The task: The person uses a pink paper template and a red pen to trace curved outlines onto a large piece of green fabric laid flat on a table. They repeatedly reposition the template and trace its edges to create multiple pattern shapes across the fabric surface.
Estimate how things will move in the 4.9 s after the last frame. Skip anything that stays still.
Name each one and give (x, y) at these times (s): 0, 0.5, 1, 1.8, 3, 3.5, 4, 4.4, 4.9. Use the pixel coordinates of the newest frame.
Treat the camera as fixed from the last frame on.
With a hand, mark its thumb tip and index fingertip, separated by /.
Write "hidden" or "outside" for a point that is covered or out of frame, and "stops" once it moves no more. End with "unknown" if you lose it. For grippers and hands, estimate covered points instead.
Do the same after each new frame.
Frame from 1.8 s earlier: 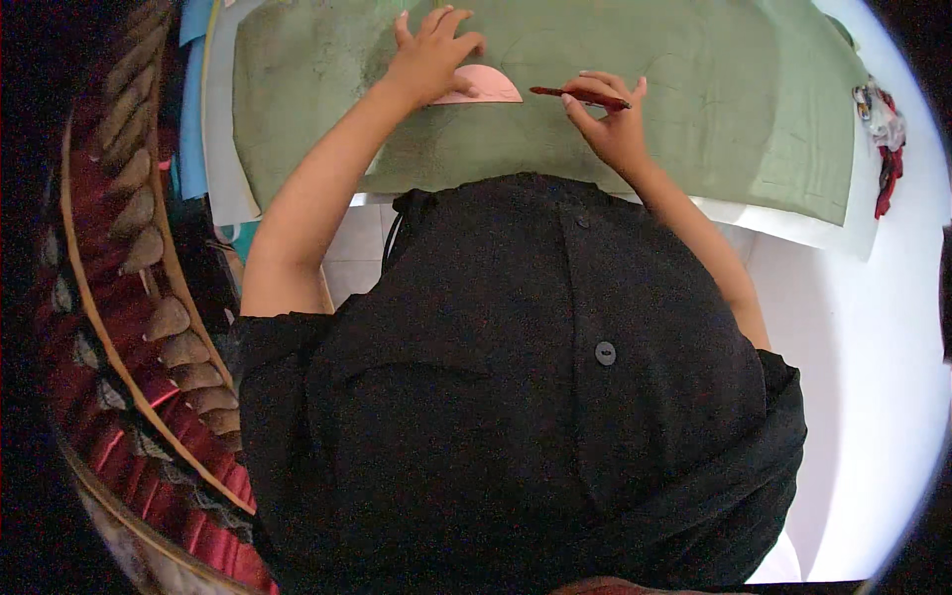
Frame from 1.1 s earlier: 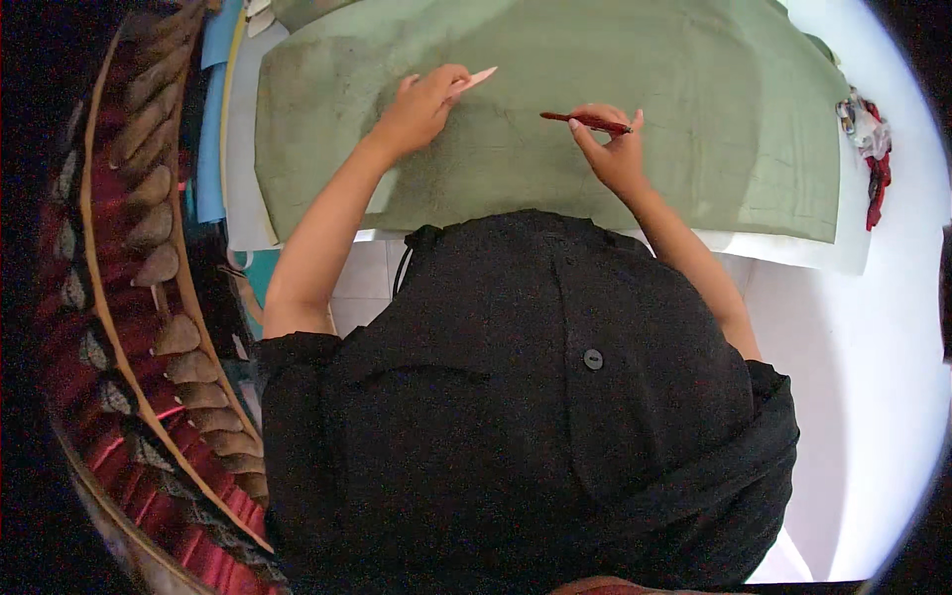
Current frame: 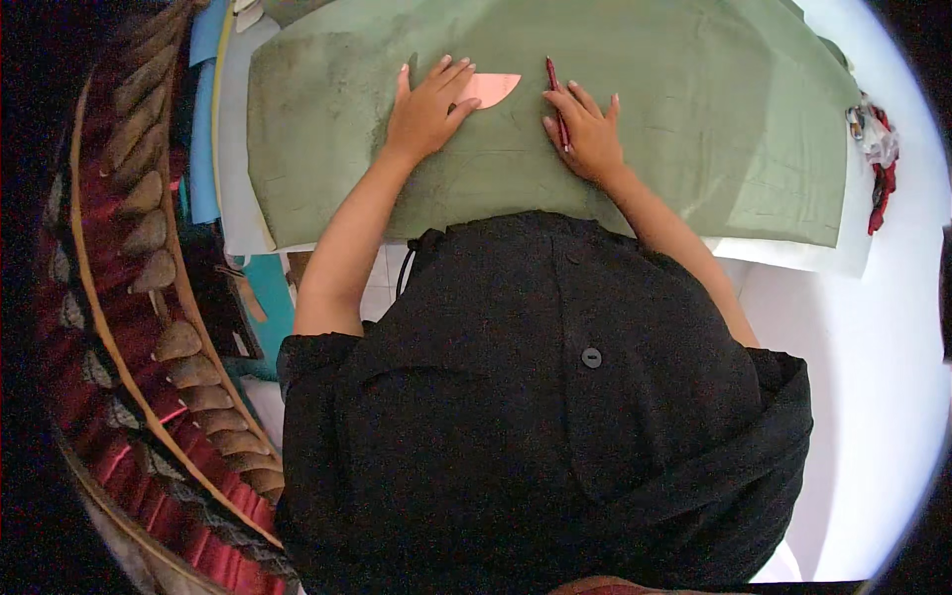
red pen: (558, 104) (558, 105) (535, 101) (534, 102) (541, 96) (541, 96) (539, 97) stops
right hand: (548, 120)/(548, 94) (548, 120)/(549, 94) (530, 118)/(526, 90) (528, 119)/(523, 92) (525, 120)/(533, 85) (526, 120)/(533, 83) (529, 122)/(531, 88) (527, 121)/(524, 90) (531, 122)/(521, 91)

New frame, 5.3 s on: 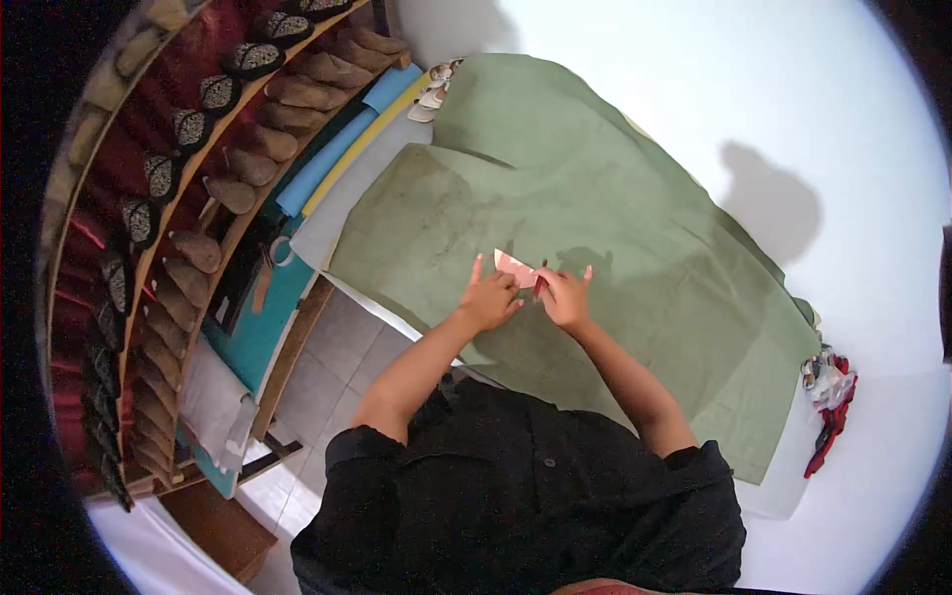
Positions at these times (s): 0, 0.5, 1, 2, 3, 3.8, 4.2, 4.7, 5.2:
red pen: (540, 281) (533, 240) (527, 243) (525, 245) (568, 272) (583, 269) (547, 286) (505, 279) (837, 360)
left hand: (518, 305)/(515, 289) (518, 308)/(520, 283) (518, 306)/(518, 285) (515, 304)/(516, 287) (504, 295)/(513, 280) (504, 265)/(520, 262) (507, 262)/(542, 246) stops
right hand: (538, 288)/(539, 273) (519, 243)/(531, 237) (517, 247)/(527, 242) (517, 247)/(524, 242) (559, 274)/(566, 271) (575, 268)/(580, 265) (535, 285)/(547, 282) (496, 272)/(506, 270) (820, 338)/(826, 342)

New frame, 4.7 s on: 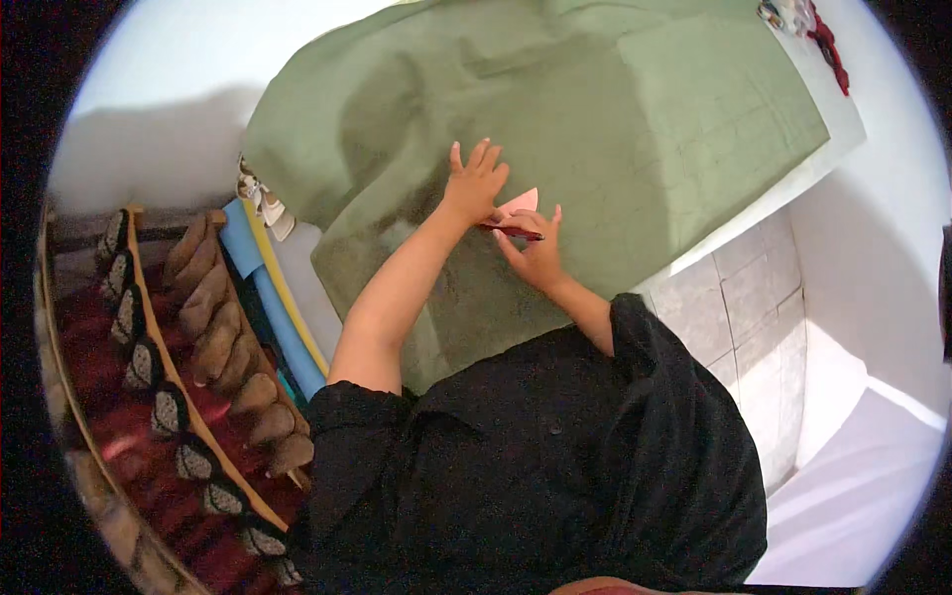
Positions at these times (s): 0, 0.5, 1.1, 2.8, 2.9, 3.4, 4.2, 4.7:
red pen: (510, 231) (862, 45) (553, 214) (510, 237) (510, 237) (508, 240) (542, 232) (554, 217)
left hand: (499, 214)/(499, 171) (491, 217)/(492, 166) (511, 214)/(493, 171) (509, 213)/(513, 153) (511, 213)/(513, 153) (507, 215)/(513, 153) (502, 223)/(537, 183) (498, 223)/(532, 189)
right hand: (497, 235)/(501, 224) (833, 32)/(838, 30) (533, 221)/(538, 214) (501, 236)/(495, 226) (500, 238)/(494, 228) (498, 239)/(494, 229) (531, 238)/(530, 229) (543, 224)/(545, 218)

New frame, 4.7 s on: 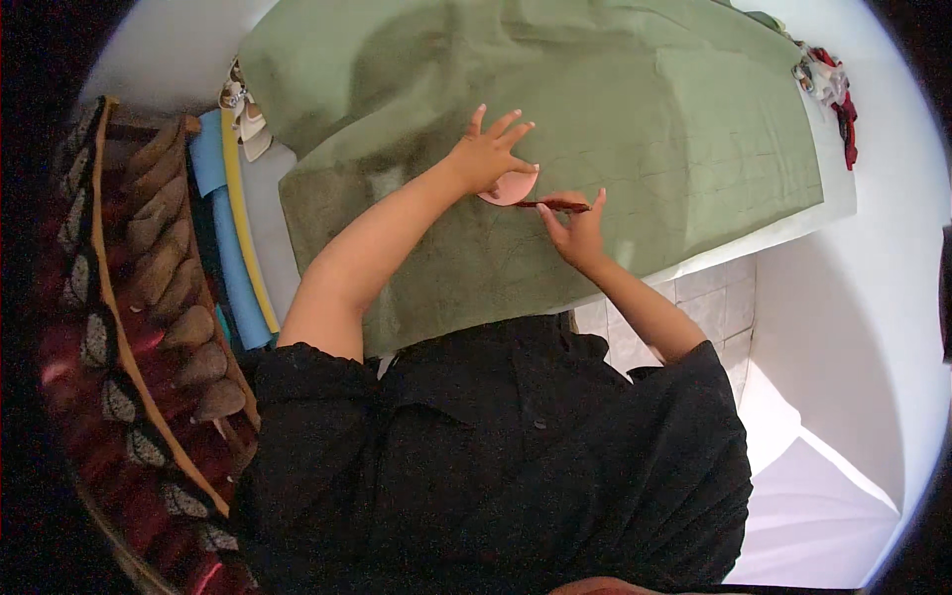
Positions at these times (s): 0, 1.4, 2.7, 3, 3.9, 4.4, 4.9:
pink semicircular paper template: (510, 187) (505, 186) (504, 160) (487, 163) (543, 174) (532, 180) (508, 205)
red pen: (552, 205) (571, 139) (764, 76) (566, 143) (568, 156) (561, 147) (543, 159)
left hand: (487, 197)/(532, 171) (487, 196)/(520, 177) (491, 157)/(505, 139) (468, 174)/(471, 152) (532, 175)/(518, 167) (524, 191)/(503, 180) (479, 223)/(464, 224)
right hand: (538, 210)/(541, 204) (557, 145)/(562, 140) (749, 72)/(744, 68) (551, 148)/(550, 134) (564, 166)/(563, 160) (553, 162)/(553, 155) (536, 179)/(537, 170)

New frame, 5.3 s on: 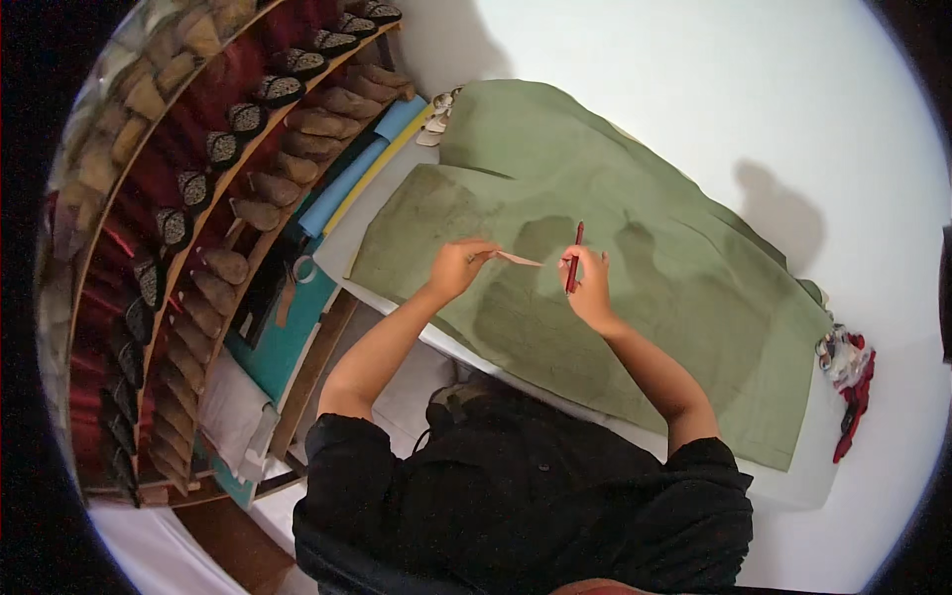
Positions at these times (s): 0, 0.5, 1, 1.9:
pink semicircular paper template: (515, 259) (481, 267) stops
red pen: (574, 257) (551, 272) (531, 280) (526, 311)
left hand: (491, 256)/(495, 248) (460, 270)/(469, 264) (459, 276)/(466, 266) (465, 256)/(465, 256)
right hand: (561, 266)/(565, 256) (543, 279)/(546, 269) (520, 295)/(524, 277) (511, 322)/(523, 301)

